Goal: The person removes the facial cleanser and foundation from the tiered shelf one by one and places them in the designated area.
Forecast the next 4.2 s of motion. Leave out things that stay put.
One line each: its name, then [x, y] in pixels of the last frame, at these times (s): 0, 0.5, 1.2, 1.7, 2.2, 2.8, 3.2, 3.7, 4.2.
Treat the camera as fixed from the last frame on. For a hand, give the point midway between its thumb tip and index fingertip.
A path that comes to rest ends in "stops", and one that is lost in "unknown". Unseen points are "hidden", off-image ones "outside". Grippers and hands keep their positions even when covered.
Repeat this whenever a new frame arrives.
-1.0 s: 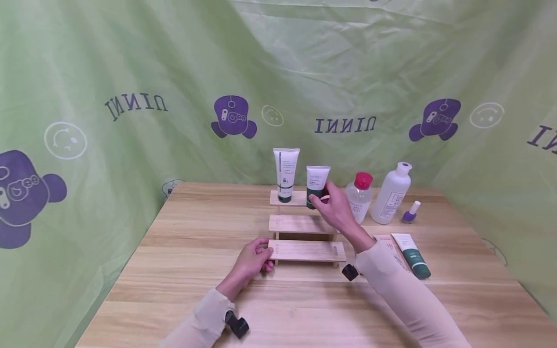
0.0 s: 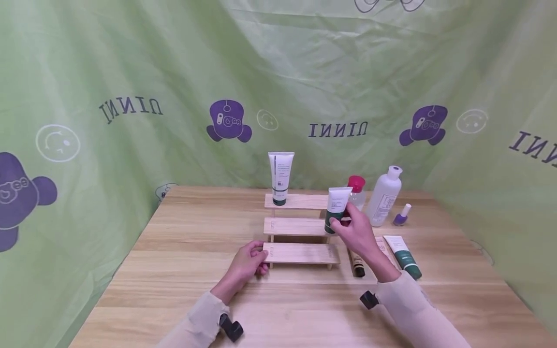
short white and green tube: [336, 209] [350, 214] [376, 229] [397, 235] [408, 237] [420, 238] [424, 243] [423, 245] [421, 248]
right hand: [334, 215] [349, 221] [376, 234] [397, 244] [410, 247] [425, 247] [433, 248] [433, 249] [430, 254]

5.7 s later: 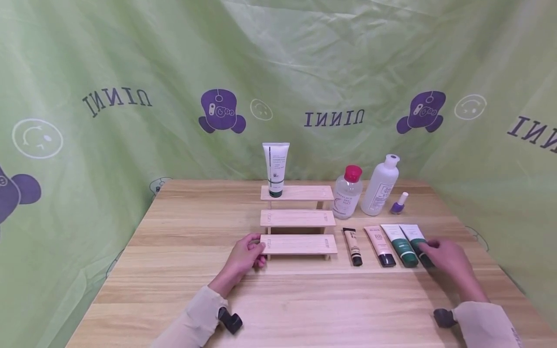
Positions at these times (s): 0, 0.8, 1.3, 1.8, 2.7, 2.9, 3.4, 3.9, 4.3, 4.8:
right hand: [428, 244] [422, 225] [405, 213] [377, 207] [342, 195] [339, 192] [320, 187] [305, 188] [288, 183] [277, 181]

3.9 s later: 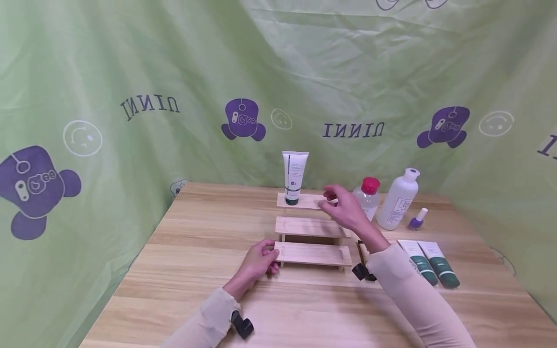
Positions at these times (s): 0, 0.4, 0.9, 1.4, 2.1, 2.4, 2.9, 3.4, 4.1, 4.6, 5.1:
tall white tube with green cap: [294, 177] [294, 177] [293, 177] [294, 177] [299, 183] [311, 190] [354, 204] [371, 217] [392, 225] [407, 227] [422, 228]
right hand: [322, 196] [305, 191] [294, 188] [292, 187] [298, 193] [310, 199] [351, 213] [370, 224] [392, 233] [407, 237] [421, 241]

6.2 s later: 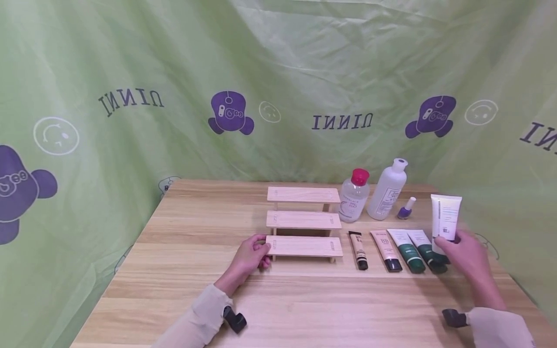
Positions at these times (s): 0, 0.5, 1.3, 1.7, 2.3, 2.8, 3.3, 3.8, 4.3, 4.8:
tall white tube with green cap: [445, 225] [453, 230] [450, 237] [448, 240] [444, 242] stops

